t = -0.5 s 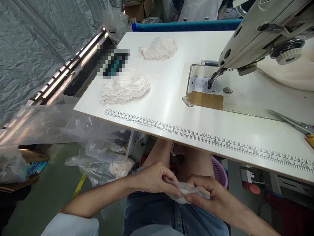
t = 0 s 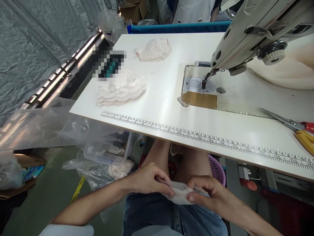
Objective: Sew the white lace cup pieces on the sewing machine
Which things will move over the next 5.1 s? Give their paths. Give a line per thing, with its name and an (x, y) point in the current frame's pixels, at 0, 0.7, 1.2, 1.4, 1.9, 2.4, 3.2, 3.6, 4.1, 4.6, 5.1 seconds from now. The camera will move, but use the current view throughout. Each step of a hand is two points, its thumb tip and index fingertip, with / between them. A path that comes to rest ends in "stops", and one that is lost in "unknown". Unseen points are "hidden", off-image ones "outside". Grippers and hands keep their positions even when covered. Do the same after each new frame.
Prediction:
sewn white lace cup: (182, 193) (171, 189) (147, 113) (144, 52) (156, 44) (153, 48) stops
white lace piece: (123, 87) (123, 87) (123, 87) (123, 87) (123, 87) (119, 91) (83, 82) (72, 104) (124, 112) (175, 120) (183, 116)
white lace piece: hidden hidden hidden hidden hidden hidden (120, 84) (113, 84) (165, 103) (232, 128) (231, 128)
left hand: (175, 197)/(174, 192) (168, 193)/(170, 187) (112, 122)/(128, 119) (112, 25)/(122, 21) (142, 46)/(143, 38) (132, 81)/(132, 84) (37, 62)/(44, 64) (34, 88)/(41, 84) unknown
right hand: (185, 194)/(189, 200) (179, 190)/(183, 197) (146, 62)/(153, 81) (149, 1)/(150, 23) (165, 31)/(170, 28) (140, 84)/(149, 92) (137, 74)/(145, 81) (131, 51)/(139, 66) unknown

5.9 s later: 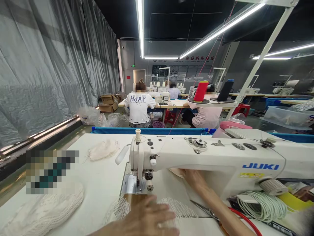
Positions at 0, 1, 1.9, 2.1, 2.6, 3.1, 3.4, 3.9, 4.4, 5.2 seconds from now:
white lace piece: (174, 208) (171, 218) stops
sheer mesh cup lining: hidden (184, 178) hidden hidden hidden outside outside (106, 224) (107, 215) hidden
left hand: outside/(178, 231) (178, 182)/(182, 177) unknown

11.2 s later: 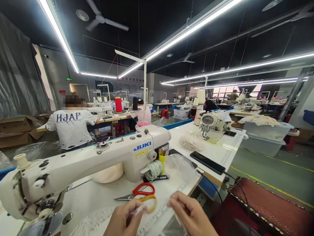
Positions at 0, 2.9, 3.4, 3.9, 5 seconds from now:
sheer mesh cup lining: (157, 220) (155, 202) (153, 191) (154, 224) outside
sheer mesh cup lining: hidden (133, 221) (102, 183) (109, 175) (96, 179)
left hand: (148, 205)/(146, 215) (140, 205)/(147, 200) (99, 158)/(102, 157) (116, 171)/(115, 165) outside
right hand: (169, 198)/(171, 213) (144, 202)/(156, 207) (137, 181)/(139, 195) (131, 206)/(136, 212) outside

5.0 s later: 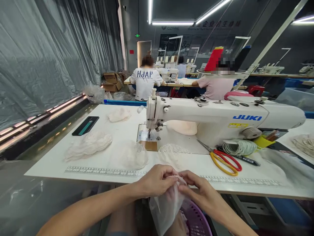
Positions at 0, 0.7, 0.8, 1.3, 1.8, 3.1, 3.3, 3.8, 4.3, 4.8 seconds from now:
white lace piece: (136, 156) (136, 156) (136, 156) (136, 156) (139, 155) (141, 155) (141, 155) (140, 155) (147, 150) (151, 145)
sheer mesh cup lining: (129, 157) (129, 157) (129, 157) (129, 157) (133, 155) (136, 158) (136, 157) (137, 156) (144, 154) (148, 150)
sheer mesh cup lining: (167, 205) (181, 193) (182, 190) (172, 156) (184, 143) stops
left hand: (182, 179)/(181, 184) (169, 179)/(172, 181) (169, 171)/(173, 171) (158, 149)/(162, 141) (133, 166)/(133, 164) (141, 141)/(141, 142) (141, 143)/(141, 141) (139, 142)/(140, 146) (145, 140)/(146, 142) (146, 136)/(147, 138)

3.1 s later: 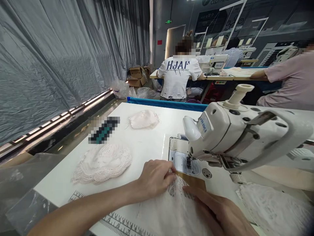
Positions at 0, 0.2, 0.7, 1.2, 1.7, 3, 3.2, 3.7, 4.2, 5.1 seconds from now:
white lace piece: (174, 203) (174, 201) (176, 209) (188, 194) (196, 184) (194, 183) (193, 183) (194, 177) (188, 160) (187, 159)
sheer mesh cup lining: (167, 210) (167, 208) (170, 214) (182, 206) (190, 199) (190, 197) (189, 197) (188, 184) (181, 164) (179, 162)
left hand: (174, 176)/(174, 174) (174, 178)/(175, 173) (173, 181)/(175, 187) (184, 176)/(183, 178) (184, 167)/(185, 170) (186, 192)/(185, 201) (188, 195)/(186, 202) (188, 193)/(194, 196) (189, 174)/(193, 170) (184, 172)/(184, 178)
right hand: (199, 201)/(183, 188) (201, 204)/(184, 187) (198, 207)/(183, 196) (215, 193)/(196, 185) (223, 178)/(200, 170) (210, 207)/(199, 210) (210, 209)/(200, 213) (204, 219)/(196, 201) (197, 191)/(195, 167) (203, 190)/(196, 175)

